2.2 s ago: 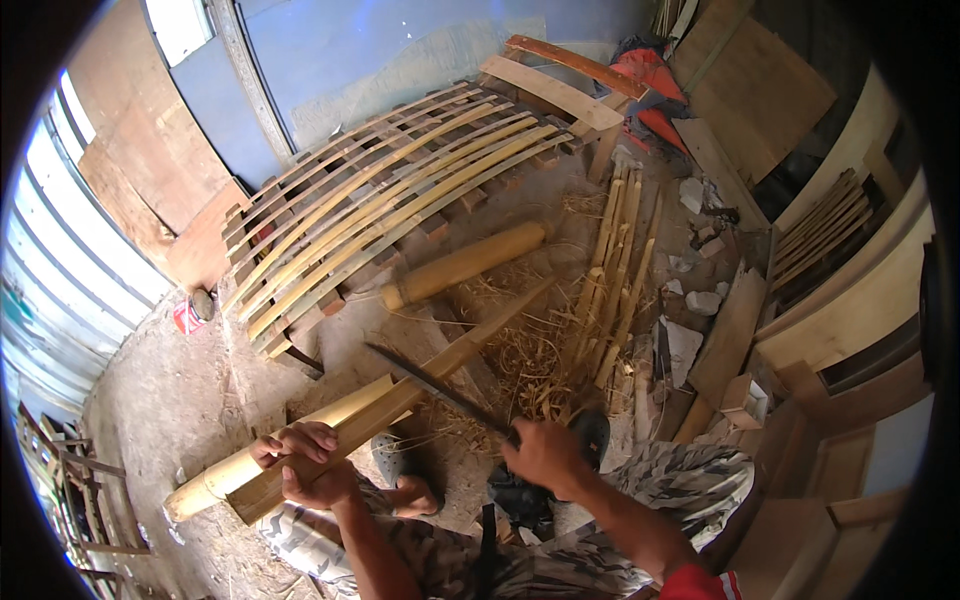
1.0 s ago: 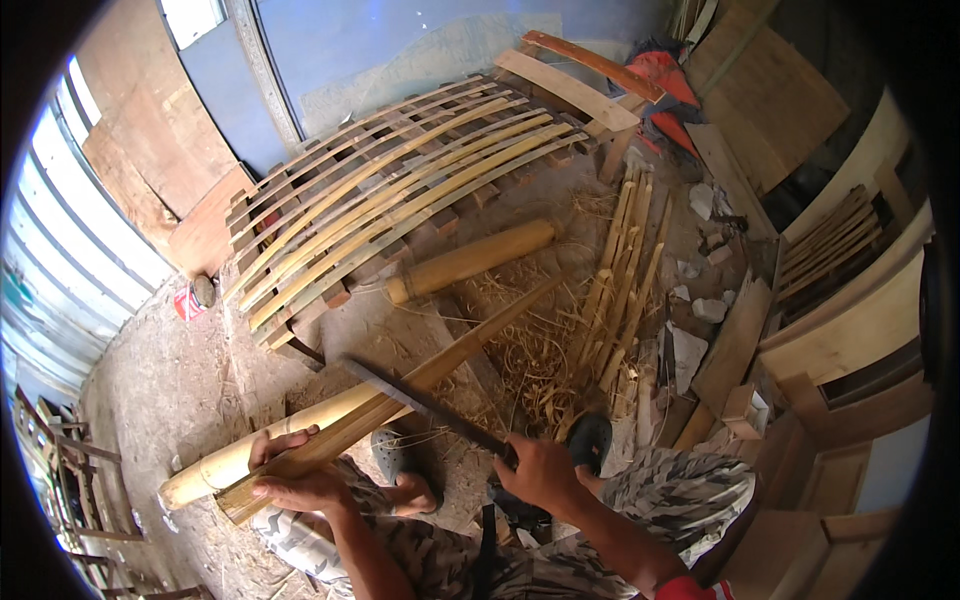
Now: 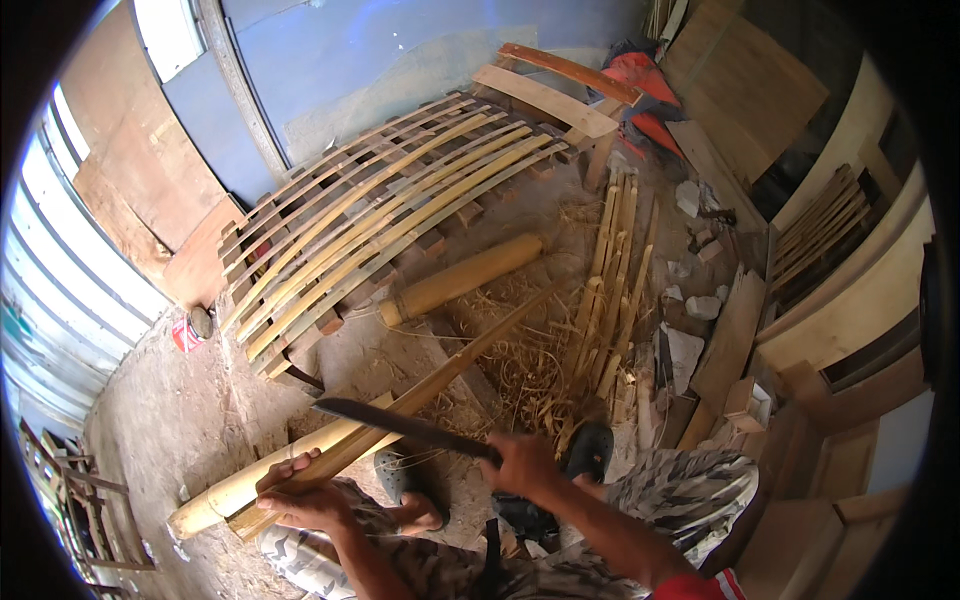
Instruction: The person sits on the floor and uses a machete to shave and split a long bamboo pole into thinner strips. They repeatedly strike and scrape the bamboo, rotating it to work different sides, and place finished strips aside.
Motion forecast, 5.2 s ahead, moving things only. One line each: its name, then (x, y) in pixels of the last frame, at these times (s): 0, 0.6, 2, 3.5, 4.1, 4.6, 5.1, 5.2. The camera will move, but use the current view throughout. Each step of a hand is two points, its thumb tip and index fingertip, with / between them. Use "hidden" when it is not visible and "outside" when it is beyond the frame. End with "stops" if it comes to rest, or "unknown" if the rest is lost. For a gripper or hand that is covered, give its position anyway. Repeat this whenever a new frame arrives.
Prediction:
long split bamboo strip: (390, 417) (397, 405) (386, 447) (386, 455) (389, 465) (393, 461) (358, 447) (353, 446)
dark-bladed machete: (411, 427) (533, 354) (439, 418) (449, 431) (410, 435) (445, 423) (482, 394) (479, 392)
left hand: (251, 503)/(277, 470) (232, 497)/(256, 468) (283, 478)/(334, 488) (290, 487)/(336, 502) (300, 494)/(352, 507) (300, 496)/(348, 507) (279, 514)/(288, 446) (278, 512)/(281, 441)
right hand: (492, 443)/(504, 432) (534, 402)/(546, 410) (487, 462)/(499, 452) (502, 461)/(510, 451) (472, 473)/(480, 461) (497, 463)/(508, 455) (522, 456)/(533, 460) (521, 460)/(530, 462)

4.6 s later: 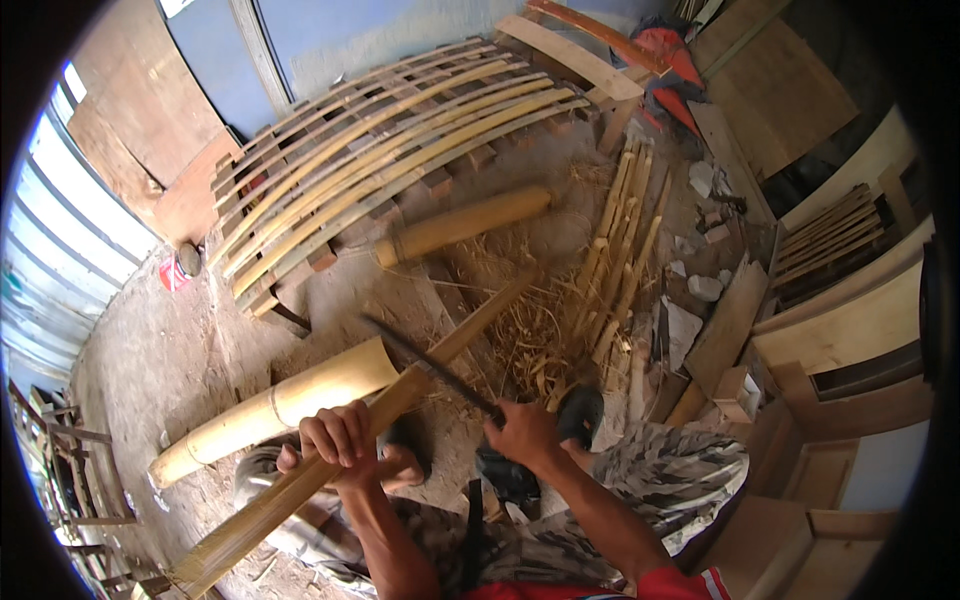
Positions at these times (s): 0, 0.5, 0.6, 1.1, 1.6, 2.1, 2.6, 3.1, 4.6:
long split bamboo strip: (382, 409) (345, 392) (339, 391) (344, 414) (338, 423) (348, 427) (360, 427) (363, 424) (387, 407)
dark-bladed machete: (437, 371) (477, 343) (474, 341) (404, 402) (403, 379) (406, 405) (440, 365) (451, 395) (502, 353)
left hand: (279, 447)/(331, 459) (256, 466)/(269, 389) (255, 464)/(262, 383) (282, 486)/(315, 432) (285, 492)/(320, 432) (294, 497)/(326, 433) (294, 514)/(326, 443) (286, 517)/(321, 448) (253, 524)/(294, 461)
right hand: (489, 419)/(500, 411) (513, 413)/(523, 418) (511, 417)/(520, 420) (470, 449)/(482, 440) (466, 431)/(478, 420) (476, 437)/(491, 422) (488, 431)/(501, 423) (484, 439)/(498, 428) (519, 413)/(529, 411)

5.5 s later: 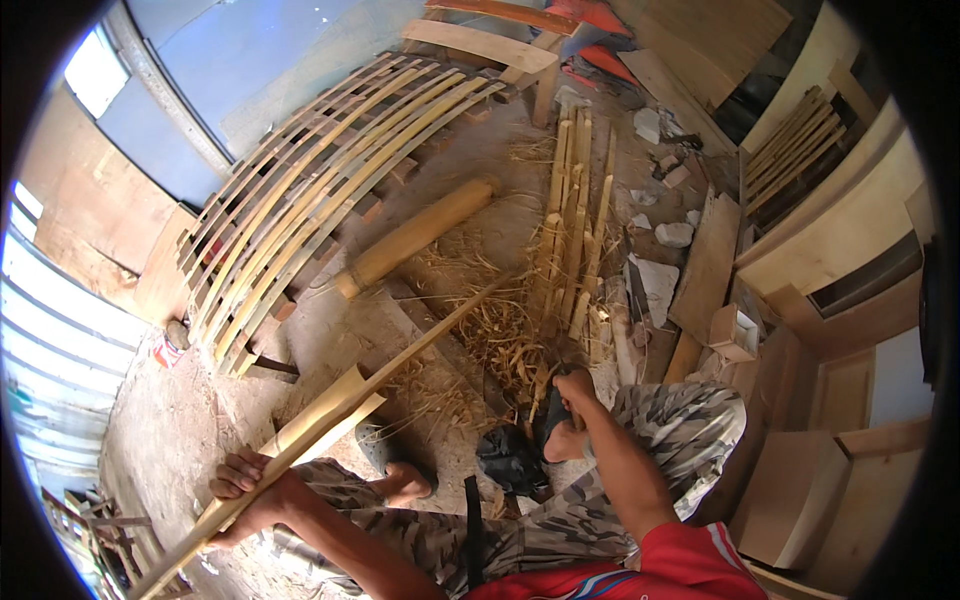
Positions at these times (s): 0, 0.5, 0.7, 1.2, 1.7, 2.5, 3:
long split bamboo strip: (338, 414) (258, 442) (257, 460) (276, 478) (290, 472) (294, 463) (294, 463)
dark-bladed machete: (546, 343) (489, 345) (455, 346) (378, 405) (344, 417) (361, 391) (350, 411)
left hand: (206, 547)/(237, 499) (162, 582)/(182, 529) (178, 553)/(203, 516) (226, 470)/(268, 464) (232, 465)/(270, 469) (233, 475)/(266, 476) (236, 472)/(268, 476)
right hand: (556, 381)/(561, 394) (514, 382)/(527, 392) (487, 392)/(498, 398) (421, 455)/(439, 443) (404, 443)/(426, 442) (399, 433)/(421, 430) (406, 427)/(430, 432)

